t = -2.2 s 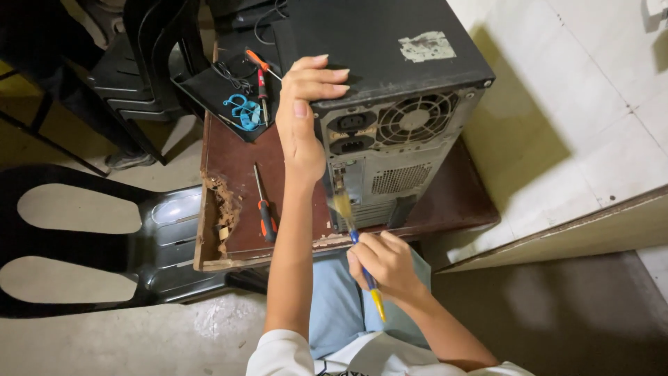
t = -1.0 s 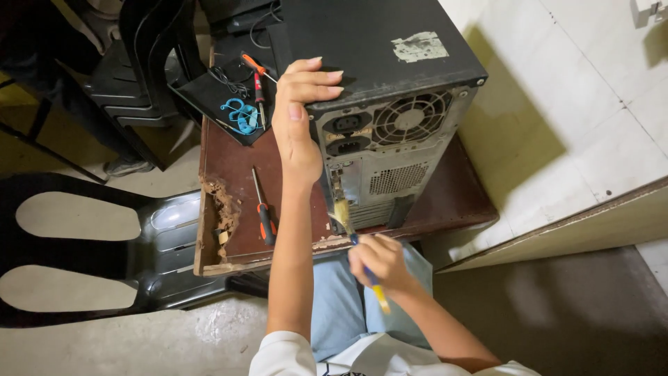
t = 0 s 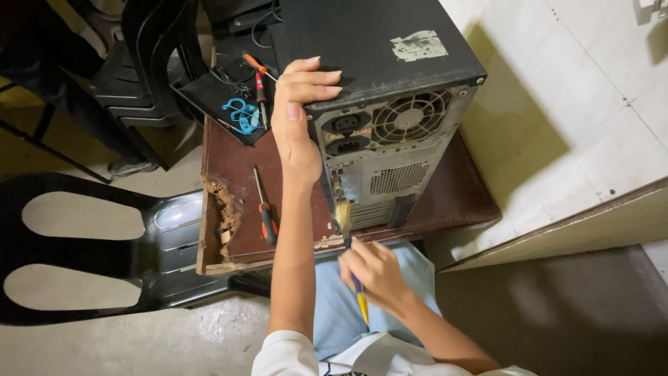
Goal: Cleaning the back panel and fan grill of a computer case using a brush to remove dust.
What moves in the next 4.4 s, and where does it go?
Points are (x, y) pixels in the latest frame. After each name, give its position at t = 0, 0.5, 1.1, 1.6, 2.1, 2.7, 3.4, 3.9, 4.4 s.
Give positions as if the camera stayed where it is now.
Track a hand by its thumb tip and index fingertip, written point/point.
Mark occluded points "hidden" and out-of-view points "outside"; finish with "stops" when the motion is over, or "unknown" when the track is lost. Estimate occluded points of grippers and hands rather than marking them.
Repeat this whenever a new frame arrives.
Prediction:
blue and yellow paintbrush: (352, 262) (361, 266) (366, 267) (369, 259) (372, 258) (388, 262) (448, 192) (457, 201) (378, 263)
black computer tower case: (379, 97) (381, 97) (379, 97) (377, 93) (379, 86) (372, 78) (390, 109) (387, 113) (371, 78)
left hand: (289, 108)/(335, 95) (290, 108)/(336, 97) (287, 107)/(334, 96) (288, 107)/(332, 96) (290, 109)/(334, 97) (293, 107)/(339, 100) (314, 127)/(346, 119) (305, 125)/(338, 120) (302, 119)/(329, 113)
right hand: (357, 263)/(352, 279) (365, 259)/(366, 289) (363, 263)/(363, 274) (367, 254)/(372, 270) (369, 263)/(368, 263) (387, 272)/(382, 272) (449, 174)/(460, 169) (460, 189)/(475, 182) (387, 282)/(372, 262)

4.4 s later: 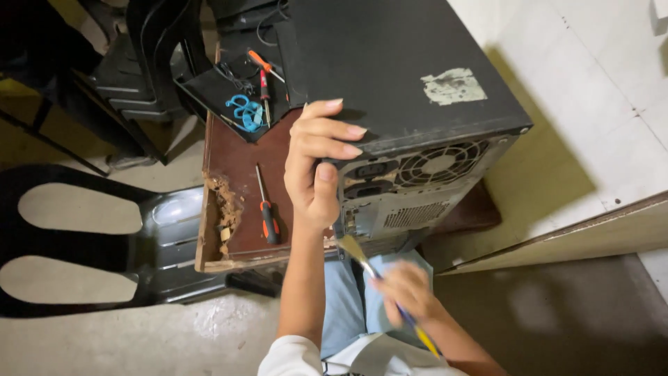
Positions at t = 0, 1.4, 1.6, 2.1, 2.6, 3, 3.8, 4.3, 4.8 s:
blue and yellow paintbrush: (387, 295) (390, 301) (386, 295) (389, 294) (390, 312) (385, 313) (387, 319) (392, 301) (383, 297)
black computer tower case: (402, 123) (405, 124) (407, 124) (403, 125) (404, 127) (406, 134) (405, 148) (405, 146) (406, 137)
right hand: (397, 316)/(381, 292) (384, 294)/(386, 302) (388, 288)/(387, 299) (385, 288)/(391, 299) (385, 302)/(384, 311) (385, 306)/(382, 316) (388, 312)/(380, 318) (387, 298)/(384, 302) (374, 294)/(378, 307)

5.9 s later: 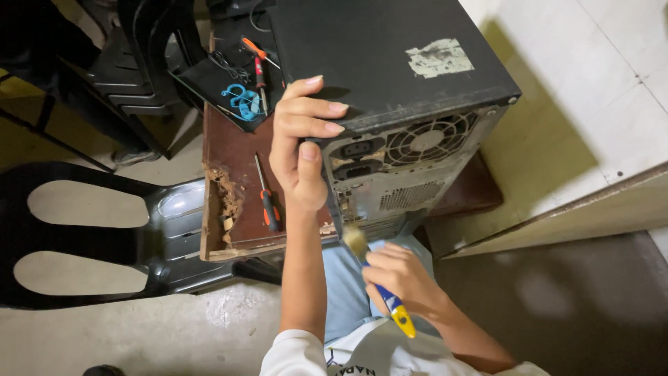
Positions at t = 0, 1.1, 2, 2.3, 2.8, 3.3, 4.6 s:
right hand: (374, 272)/(385, 284) (376, 278)/(360, 272) (376, 278)/(364, 278) (374, 281)/(361, 278) (369, 282)/(362, 285) (370, 270)/(368, 277) (365, 268)/(372, 280)

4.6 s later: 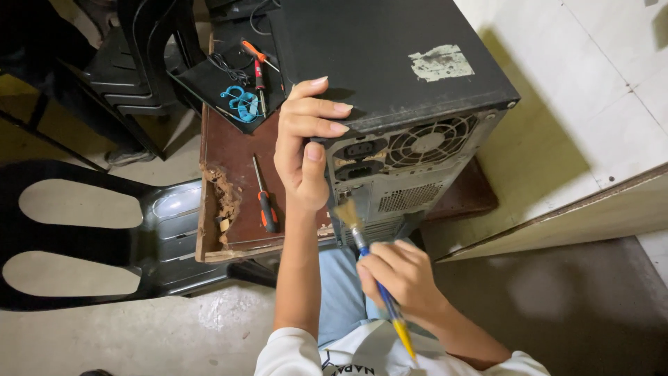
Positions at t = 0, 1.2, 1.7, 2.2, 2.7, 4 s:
blue and yellow paintbrush: (375, 276) (373, 278) (385, 298) (373, 277) (390, 301) (386, 281)
right hand: (365, 267)/(372, 280) (366, 278)/(370, 284) (374, 287)/(377, 296) (367, 270)/(378, 280) (381, 294)/(384, 298) (379, 278)/(376, 279)

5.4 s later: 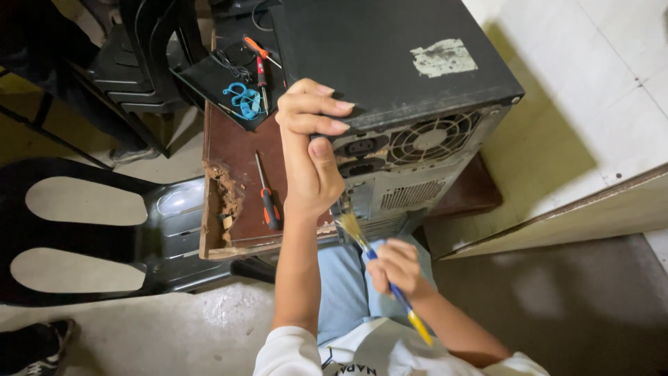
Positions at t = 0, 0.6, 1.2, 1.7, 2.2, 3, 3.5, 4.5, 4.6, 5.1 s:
blue and yellow paintbrush: (383, 275) (382, 268) (386, 273) (397, 286) (379, 267) (396, 289) (384, 274) (386, 275) (381, 275) (385, 282)
left hand: (318, 144)/(344, 131) (326, 157)/(345, 131) (317, 154)/(339, 134) (310, 152)/(340, 133) (310, 155)/(343, 132) (316, 148)/(343, 131) stops
right hand: (376, 270)/(374, 273) (373, 265)/(377, 270) (385, 264)/(382, 273) (387, 275)/(386, 281) (374, 271)/(378, 273) (384, 276)/(380, 283) (377, 263)/(384, 274) (377, 278)/(378, 281) (371, 267)/(381, 275) (375, 277)/(378, 281)

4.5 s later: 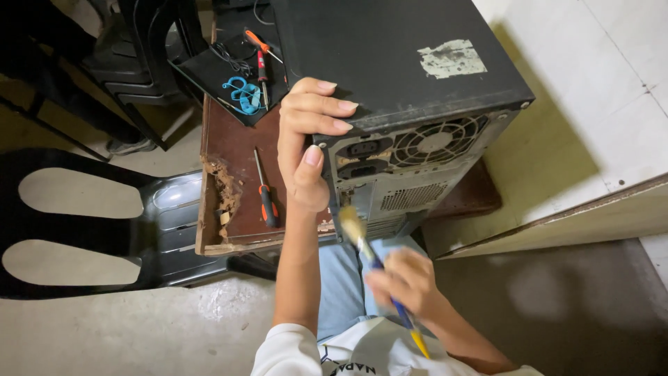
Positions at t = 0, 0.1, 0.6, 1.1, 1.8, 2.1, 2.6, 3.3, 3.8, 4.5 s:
blue and yellow paintbrush: (383, 280) (378, 280) (382, 287) (389, 290) (386, 279) (382, 279) (380, 290) (383, 275) (395, 290) (387, 274)
right hand: (374, 283)/(375, 285) (368, 271)/(378, 279) (372, 282)/(375, 285) (377, 274)/(382, 284) (380, 272)/(381, 282) (374, 274)/(375, 282) (372, 289)/(376, 291) (378, 265)/(389, 286) (386, 287)/(384, 289) (383, 265)/(385, 281)

